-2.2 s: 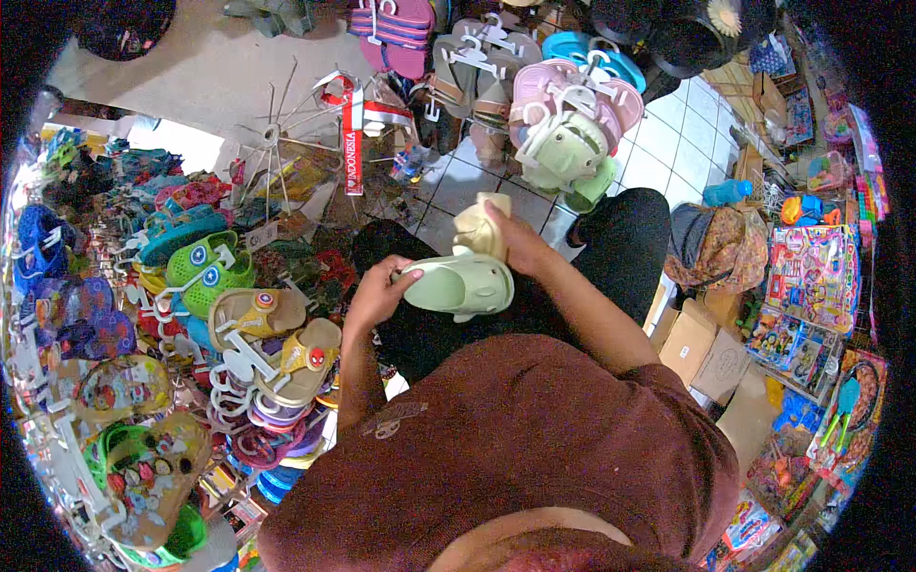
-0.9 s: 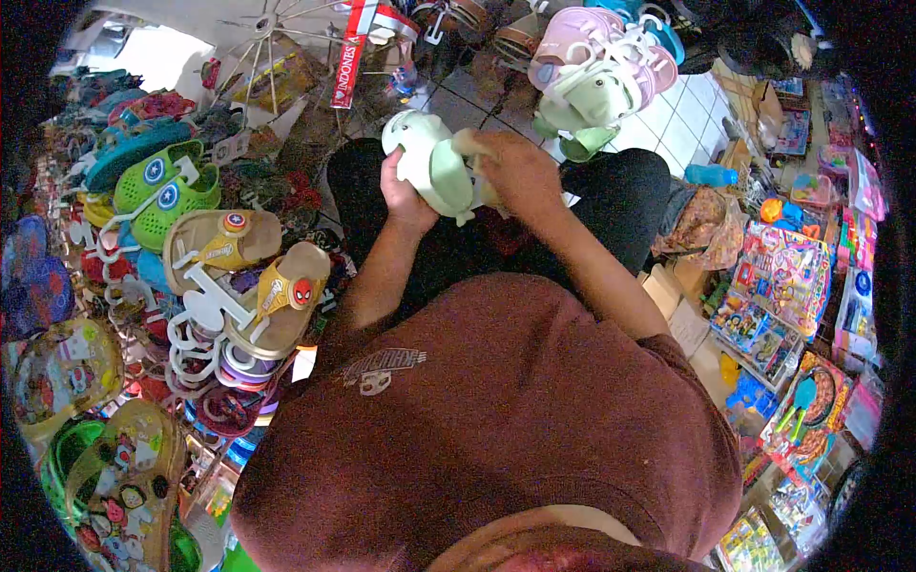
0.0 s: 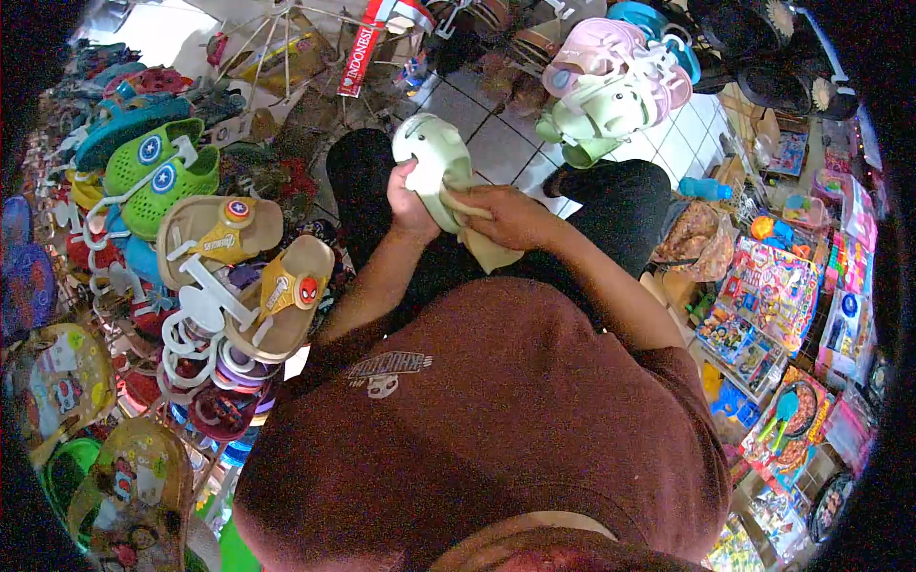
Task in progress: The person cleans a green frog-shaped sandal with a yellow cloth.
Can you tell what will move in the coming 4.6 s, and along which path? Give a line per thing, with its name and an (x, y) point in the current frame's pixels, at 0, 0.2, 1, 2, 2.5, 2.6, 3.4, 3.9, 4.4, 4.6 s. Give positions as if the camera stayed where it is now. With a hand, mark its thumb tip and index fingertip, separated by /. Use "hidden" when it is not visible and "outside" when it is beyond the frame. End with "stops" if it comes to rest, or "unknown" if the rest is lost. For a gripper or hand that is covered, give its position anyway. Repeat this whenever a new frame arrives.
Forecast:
pale green animal-shaped sandal: (437, 166) (437, 167) (451, 169) (427, 168) (418, 165) (417, 163) (426, 158) (424, 158) (429, 158) (421, 152)
yellow cloth: (482, 235) (500, 240) (480, 128) (489, 196) (492, 174) (489, 203) (450, 155) (451, 165) (445, 169) (443, 171)
left hand: (409, 159)/(446, 135) (409, 152)/(441, 135) (420, 150)/(449, 137) (389, 156)/(413, 131) (374, 157)/(408, 123) (375, 154)/(409, 121) (397, 153)/(432, 126) (393, 153)/(428, 127) (399, 150)/(434, 127) (402, 148)/(430, 123)
right hand: (465, 222)/(448, 195) (480, 225)/(460, 201) (486, 152)/(476, 110) (482, 193)/(476, 142) (486, 154)/(488, 133) (472, 172)/(474, 150) (465, 188)/(448, 154) (448, 187)/(436, 168) (454, 175)/(450, 150) (447, 169)/(448, 157)

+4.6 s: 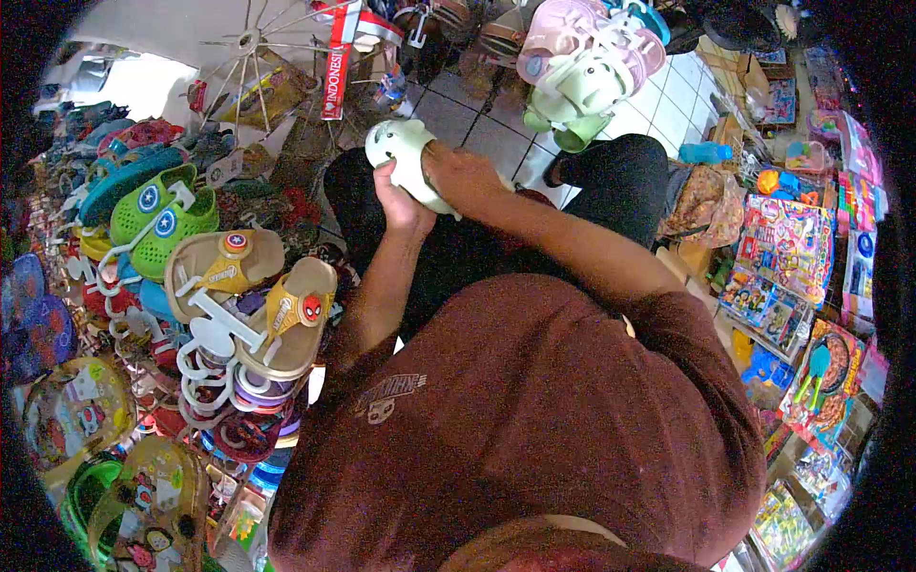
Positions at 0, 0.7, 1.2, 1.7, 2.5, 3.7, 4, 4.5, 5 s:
pale green animal-shaped sandal: (406, 162) (403, 177) (413, 171) (432, 168) (483, 158) (542, 185) (525, 181) (506, 152) (477, 110)
yellow cloth: (432, 176) (426, 183) (442, 175) (521, 218) (566, 145) (596, 122) (597, 135) (619, 121) (574, 206)
left hand: (386, 161)/(411, 132) (378, 178)/(401, 146) (385, 172)/(418, 139) (392, 165)/(433, 132) (493, 178)/(481, 145) (562, 221)/(533, 169) (535, 229)/(525, 174) (516, 174)/(458, 127) (407, 165)/(495, 115)
right hand: (435, 174)/(434, 162) (444, 201)/(426, 187) (462, 191)/(435, 172) (531, 203)/(505, 182) (566, 172)/(547, 102) (600, 100)/(560, 109) (631, 72)/(578, 62) (601, 146)/(633, 77) (569, 251)/(572, 210)

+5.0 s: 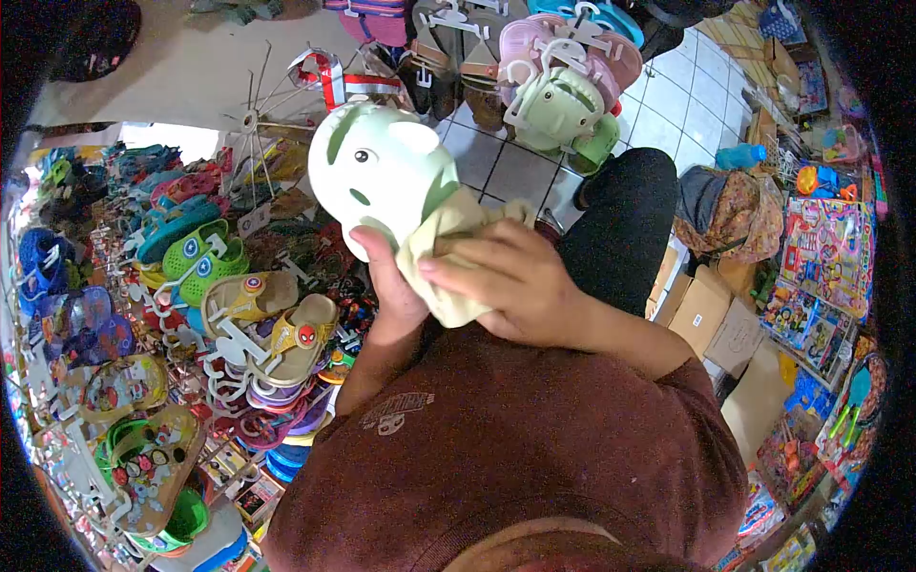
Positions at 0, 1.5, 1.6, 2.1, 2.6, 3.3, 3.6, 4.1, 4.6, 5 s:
pale green animal-shaped sandal: (386, 179) (467, 257) (470, 254) (494, 237) (475, 253) (486, 252) (473, 236) (479, 237) (485, 242) (456, 229)
yellow cloth: (451, 257) (496, 204) (499, 203) (530, 176) (513, 201) (512, 183) (550, 198) (527, 169) (534, 167) (537, 194)
left hand: (327, 237)/(413, 176) (493, 284)/(474, 189) (498, 283)/(474, 185) (499, 286)/(482, 191) (494, 292)/(482, 199) (491, 296)/(483, 212) (467, 301)/(468, 243) (472, 292)/(477, 234) (466, 296)/(481, 226) (401, 232)/(467, 191)
right hand: (462, 297)/(428, 266) (468, 199)/(473, 147) (475, 183)/(481, 164) (495, 160)/(478, 148) (493, 223)/(490, 165) (488, 201)/(485, 174) (582, 113)/(536, 112) (502, 146)/(488, 139) (509, 157)/(495, 149) (582, 125)/(521, 129)

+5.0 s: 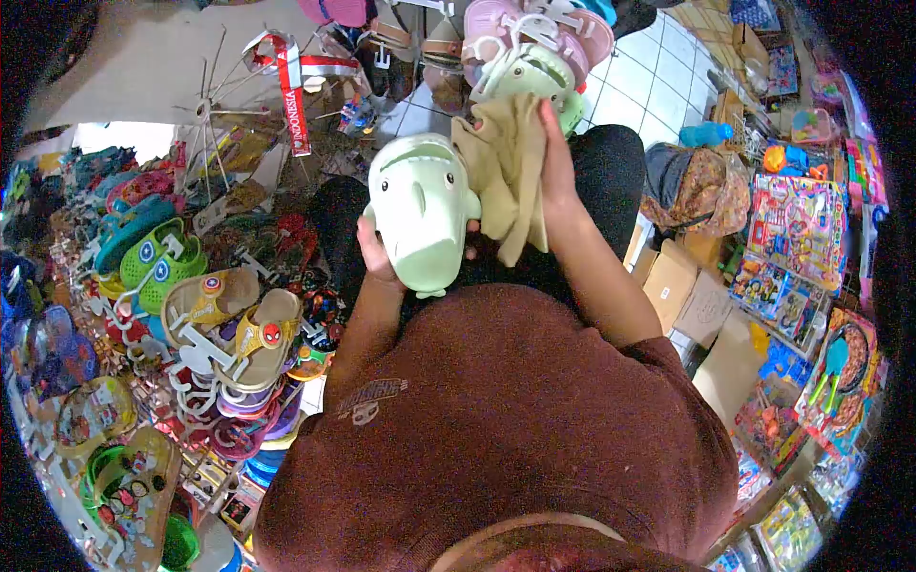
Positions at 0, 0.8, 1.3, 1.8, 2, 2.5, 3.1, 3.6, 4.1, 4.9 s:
pale green animal-shaped sandal: (422, 212) (349, 166) (345, 165) (367, 168) (350, 176) (380, 225) (393, 231) (430, 293) (397, 256) (403, 253)
yellow cloth: (507, 172) (398, 184) (505, 162) (438, 154) (415, 199) (422, 211) (500, 177) (374, 216) (467, 169) (447, 188)
left hand: (364, 218)/(433, 170) (316, 227)/(380, 147) (338, 238)/(373, 157) (425, 233)/(386, 141) (427, 232)/(387, 146) (325, 192)/(397, 157) (337, 189)/(372, 165) (400, 190)/(385, 162) (342, 223)/(365, 193) (353, 206)/(395, 195)
right hand: (554, 100)/(490, 105) (417, 244)/(385, 177) (558, 161)/(517, 115) (416, 196)/(411, 120) (397, 247)/(384, 188) (419, 248)/(401, 204) (575, 122)/(521, 105) (384, 268)/(371, 193) (508, 122)/(450, 120) (427, 206)/(424, 155)

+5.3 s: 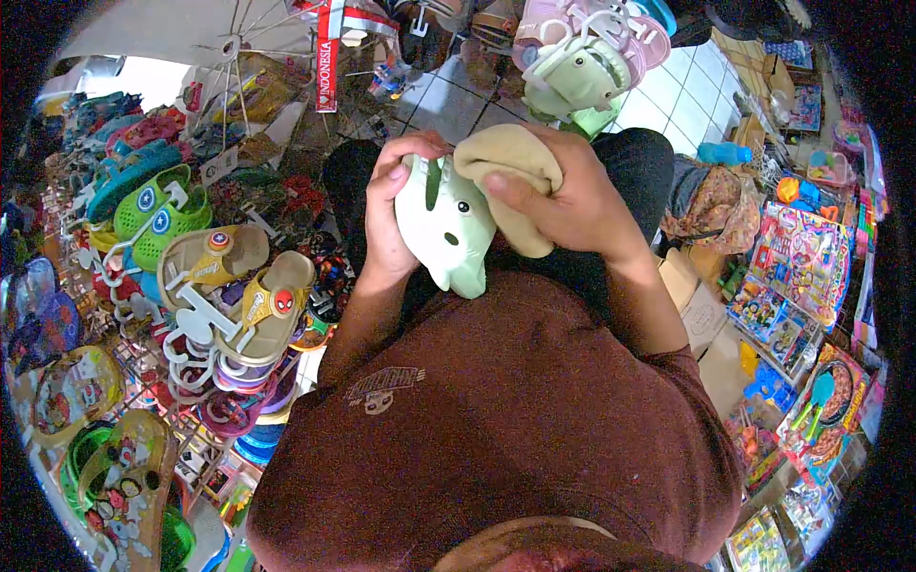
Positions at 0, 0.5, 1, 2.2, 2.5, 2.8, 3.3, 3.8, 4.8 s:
pale green animal-shaped sandal: (447, 223) (439, 235) (441, 235) (431, 221) (427, 231) (440, 212) (462, 246) (467, 206) (485, 206)
yellow cloth: (511, 174) (480, 205) (485, 203) (487, 166) (476, 221) (527, 222) (440, 173) (536, 177) (538, 163)
left hand: (395, 167)/(434, 153) (394, 175)/(433, 160) (396, 180)/(433, 156) (385, 183)/(417, 145) (387, 193)/(423, 157) (387, 151)/(425, 138) (443, 157)/(455, 135) (416, 146)/(457, 146) (431, 192)/(455, 174)
right hand: (489, 182)/(481, 156) (476, 232)/(487, 199) (475, 234)/(496, 206) (476, 188)/(498, 150) (471, 257)/(482, 227) (521, 240)/(518, 204) (449, 205)/(439, 149) (552, 158)/(523, 143) (531, 151)/(518, 113)

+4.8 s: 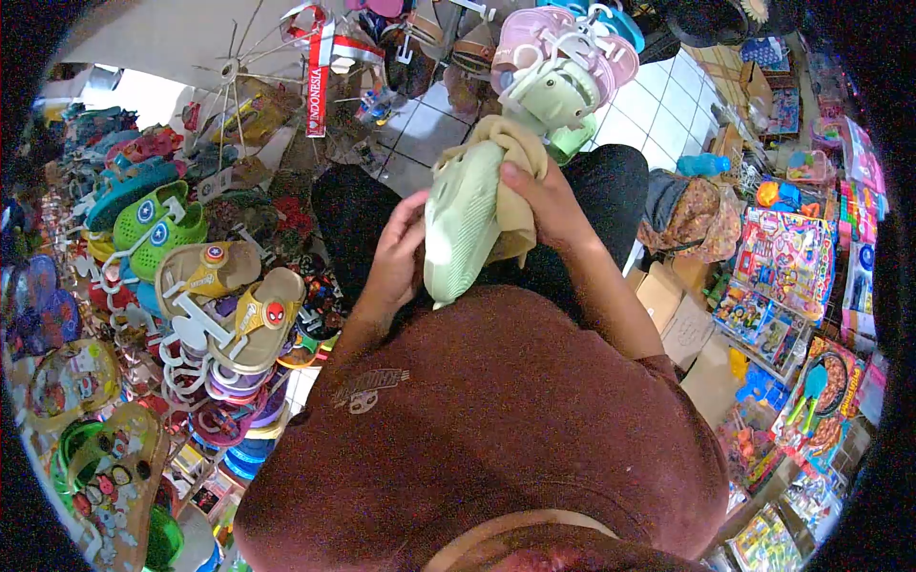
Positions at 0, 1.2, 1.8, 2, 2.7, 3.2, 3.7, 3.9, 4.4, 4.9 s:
pale green animal-shaped sandal: (462, 222) (388, 257) (410, 201) (421, 199) (407, 186) (440, 242) (473, 212) (487, 206) (470, 216) (490, 213)
yellow cloth: (510, 179) (461, 140) (474, 141) (422, 181) (572, 117) (479, 174) (516, 134) (524, 141) (510, 163) (541, 150)
left hand: (413, 210)/(435, 194) (336, 203)/(398, 159) (354, 185)/(417, 155) (330, 196)/(388, 150) (306, 210)/(393, 161) (409, 256)/(453, 190) (482, 273)/(483, 223) (492, 280)/(492, 229) (499, 279)/(490, 235) (507, 294)/(505, 249)
right hand: (502, 167)/(491, 134) (433, 270)/(429, 176) (454, 209)/(454, 132) (420, 269)/(396, 205) (627, 107)/(554, 80) (456, 184)/(474, 130) (517, 111)/(504, 104) (553, 103)/(512, 95) (487, 167)/(482, 143) (555, 107)/(521, 105)

